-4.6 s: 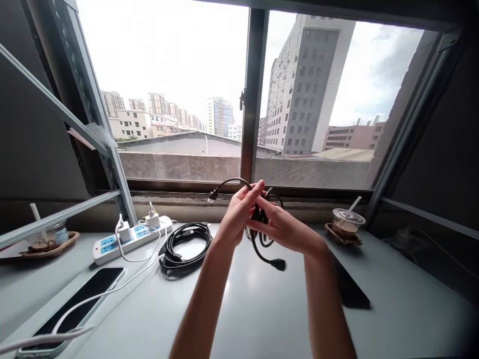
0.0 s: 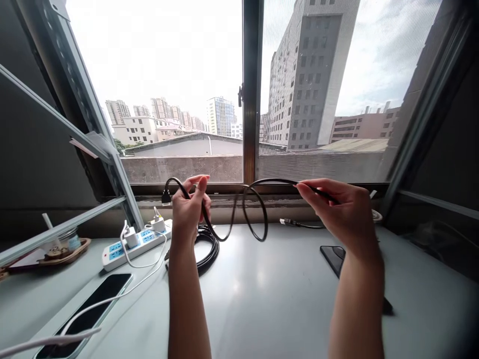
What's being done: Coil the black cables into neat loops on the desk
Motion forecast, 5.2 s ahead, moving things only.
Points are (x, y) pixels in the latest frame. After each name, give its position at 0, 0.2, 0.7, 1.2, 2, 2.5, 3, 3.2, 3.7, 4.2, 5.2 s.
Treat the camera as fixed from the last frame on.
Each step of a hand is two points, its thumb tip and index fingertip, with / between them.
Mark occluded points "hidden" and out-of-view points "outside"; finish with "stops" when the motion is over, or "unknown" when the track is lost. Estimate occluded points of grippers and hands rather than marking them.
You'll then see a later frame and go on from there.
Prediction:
black HDMI cable: (243, 204) (259, 216) (267, 211) (255, 202) (245, 205) (245, 205) (241, 200) (249, 194) (276, 195) (277, 214) (271, 195)
left hand: (210, 177)/(209, 179) (184, 179)/(187, 181) (194, 180)/(184, 170) (241, 183)/(216, 168) (245, 174)/(225, 166) (240, 183)/(245, 197) (252, 187)/(246, 184) (255, 184)/(250, 185) (268, 195)/(269, 183) (260, 197)/(267, 188) (263, 193)/(270, 211)
right hand: (299, 188)/(297, 189) (324, 179)/(321, 182) (335, 171)/(329, 173) (287, 180)/(281, 180) (255, 191)/(247, 188) (245, 214)/(246, 179) (249, 202)/(249, 178) (253, 197)/(258, 173) (268, 190)/(272, 170) (271, 201)/(278, 161) (282, 185)/(281, 177)

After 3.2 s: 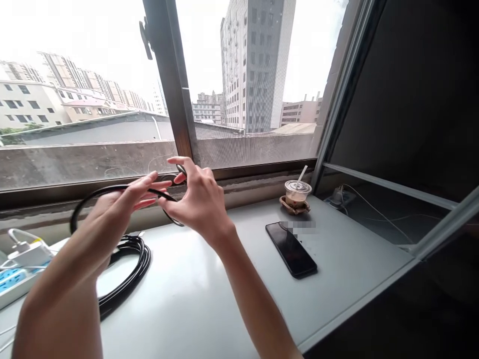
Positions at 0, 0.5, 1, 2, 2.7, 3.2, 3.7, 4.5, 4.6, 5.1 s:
black HDMI cable: (153, 194) (188, 192) (184, 220) (184, 192) (158, 179) (143, 233) (130, 261) (141, 255) (144, 252) (135, 265)
left hand: (154, 179)/(162, 179) (145, 200)/(151, 178) (167, 197)/(179, 183) (182, 189)/(194, 211) (116, 173)/(128, 193) (138, 202)/(139, 222) (133, 228)/(120, 251) (152, 209)/(120, 244) (156, 209)/(127, 241) (149, 214)/(116, 245)
right hand: (160, 198)/(168, 162) (188, 184)/(192, 156) (162, 206)/(168, 139) (184, 178)/(183, 165) (177, 173)/(178, 162) (145, 201)/(132, 179) (127, 226)/(155, 226) (154, 211)/(181, 225) (158, 209)/(183, 225) (147, 214)/(172, 237)

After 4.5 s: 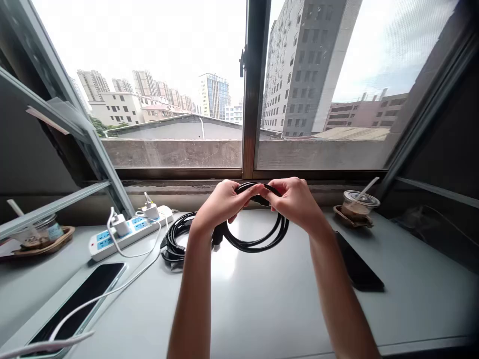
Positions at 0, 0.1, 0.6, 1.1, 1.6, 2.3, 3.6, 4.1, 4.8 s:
black HDMI cable: (253, 218) (256, 216) (260, 221) (284, 208) (267, 201) (272, 190) (254, 198) (271, 177) (263, 191)
left hand: (268, 187)/(241, 207) (270, 188)/(245, 206) (261, 191)/(236, 208) (274, 181)/(259, 203) (259, 167)/(248, 190) (265, 193)/(265, 205) (252, 197)/(247, 197) unknown
right hand: (258, 190)/(275, 204) (262, 189)/(279, 204) (273, 189)/(287, 208) (285, 181)/(287, 200) (268, 185)/(266, 175) (280, 163)/(284, 153) (259, 181)/(250, 172) (271, 176)/(241, 170) (271, 164)/(270, 156)

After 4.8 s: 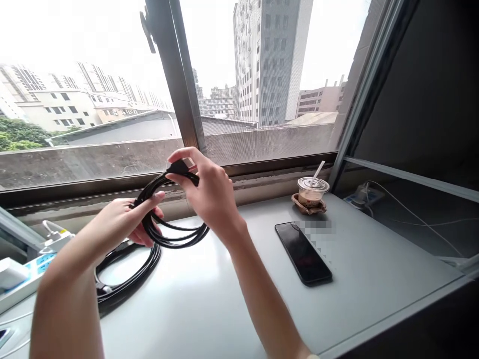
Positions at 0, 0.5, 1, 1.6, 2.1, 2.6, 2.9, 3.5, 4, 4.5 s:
black HDMI cable: (174, 207) (167, 209) (136, 227) (185, 249) (188, 249) (189, 249) (184, 247) (176, 248) (187, 241) (193, 239)
left hand: (168, 198)/(160, 217) (171, 192)/(170, 213) (155, 191)/(169, 212) (191, 225)/(183, 237) (209, 263)/(209, 251) (228, 260)/(224, 248) (221, 252)/(216, 243) (195, 228)/(193, 233) (210, 251)/(207, 244) (211, 249)/(206, 244)
right hand: (167, 173)/(166, 162) (155, 178)/(149, 166) (186, 176)/(194, 161) (204, 231)/(205, 226) (207, 229)/(213, 226) (204, 223)/(212, 212) (201, 226)/(210, 214) (189, 220)/(190, 210) (198, 221)/(201, 217) (213, 222)/(217, 221)

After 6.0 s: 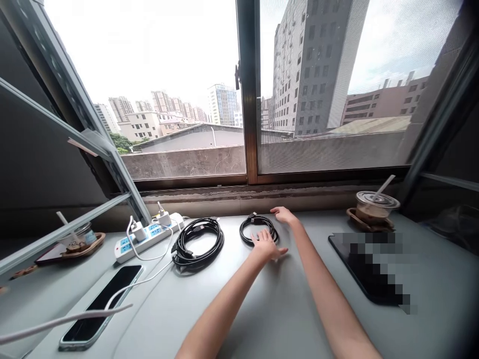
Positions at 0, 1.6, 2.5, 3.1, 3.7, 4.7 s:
black HDMI cable: (198, 244) hidden (234, 212) (247, 208) (263, 190) (260, 205)
right hand: (267, 213)/(268, 212) (282, 211)/(279, 208) (230, 228)/(235, 215) (260, 184)/(249, 174) (354, 141)/(347, 153) (255, 188)/(256, 163)

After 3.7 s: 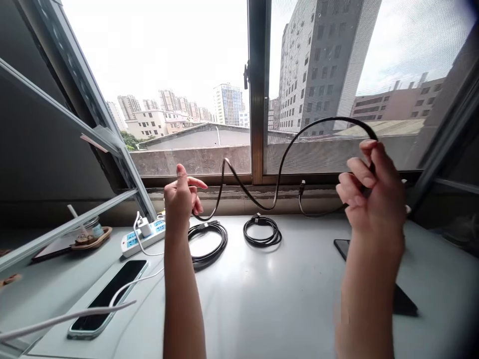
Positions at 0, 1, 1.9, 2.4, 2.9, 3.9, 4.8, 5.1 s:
black HDMI cable: (273, 189) (269, 205) (259, 201) (248, 201) (247, 187) (286, 176) (261, 192) (263, 198)
left hand: (186, 163)/(203, 188) (292, 199)/(263, 226) (264, 187)/(248, 157) (249, 177)/(252, 164) (219, 163)/(216, 190) (264, 180)/(273, 191) (229, 169)/(243, 183) (229, 165)/(243, 189)
right hand: (369, 142)/(361, 154) (263, 187)/(265, 162) (264, 206)/(253, 183) (270, 190)/(251, 168) (262, 180)/(267, 157) (305, 179)/(308, 173) (283, 172)/(282, 152) (286, 170)/(280, 162)

